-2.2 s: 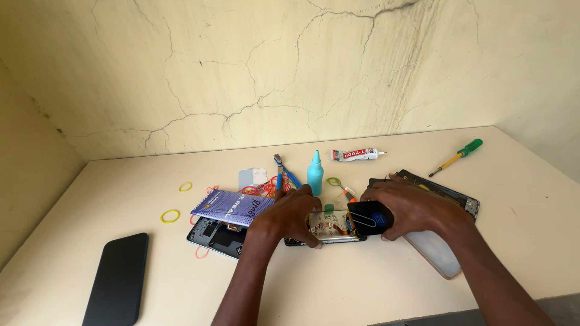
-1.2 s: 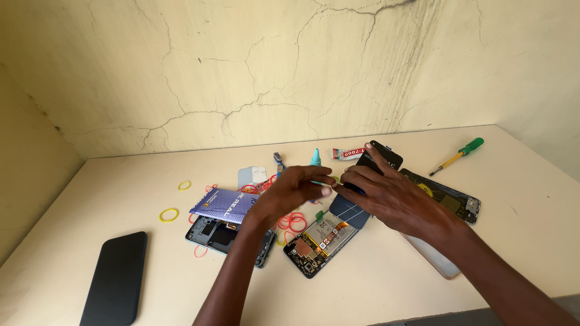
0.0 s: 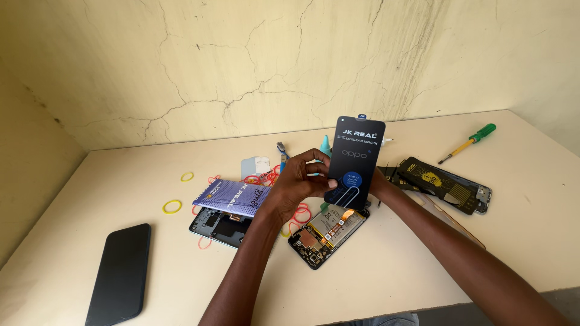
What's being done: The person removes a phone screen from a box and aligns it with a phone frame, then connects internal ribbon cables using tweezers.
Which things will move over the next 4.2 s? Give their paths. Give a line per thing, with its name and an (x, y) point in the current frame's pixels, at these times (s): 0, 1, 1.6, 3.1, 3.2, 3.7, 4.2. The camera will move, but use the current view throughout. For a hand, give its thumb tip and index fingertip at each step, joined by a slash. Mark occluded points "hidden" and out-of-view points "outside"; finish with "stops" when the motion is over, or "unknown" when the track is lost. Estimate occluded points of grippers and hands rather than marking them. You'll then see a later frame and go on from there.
black JK REAL replacement phone screen: (354, 163) (340, 161) (313, 156) (321, 164) (322, 162) (321, 167) (321, 168)
left hand: (338, 186)/(331, 171) (336, 168)/(335, 158) (310, 151)/(310, 137) (294, 146)/(335, 157) (296, 144)/(340, 161) (295, 149)/(334, 157) (294, 150)/(333, 158)
right hand: (331, 170)/(330, 158) (357, 229)/(350, 198) (339, 205)/(332, 190) (348, 146)/(342, 168) (347, 148)/(341, 168) (345, 151)/(334, 171) (343, 153)/(331, 174)

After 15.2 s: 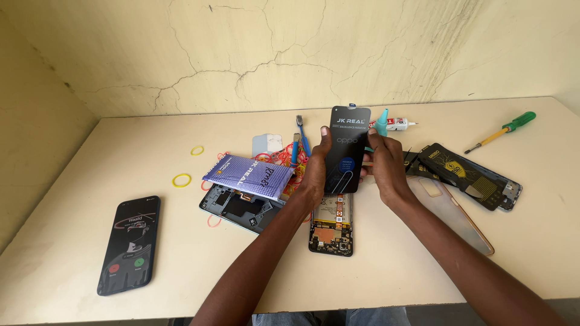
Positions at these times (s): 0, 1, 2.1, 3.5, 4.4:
black JK REAL replacement phone screen: (346, 150) (357, 144) (345, 148) (339, 141) (340, 141)
purple bubble-wrap packet: (248, 177) (244, 171) (256, 164) stops
left hand: (321, 126)/(363, 144) (335, 132)/(368, 154) (318, 128)/(355, 140) (312, 121)/(355, 129) (316, 122)/(356, 130)
right hand: (371, 129)/(362, 150) (289, 212)/(272, 196) (349, 113)/(351, 126) (365, 121)/(356, 142) (366, 122)/(357, 143)

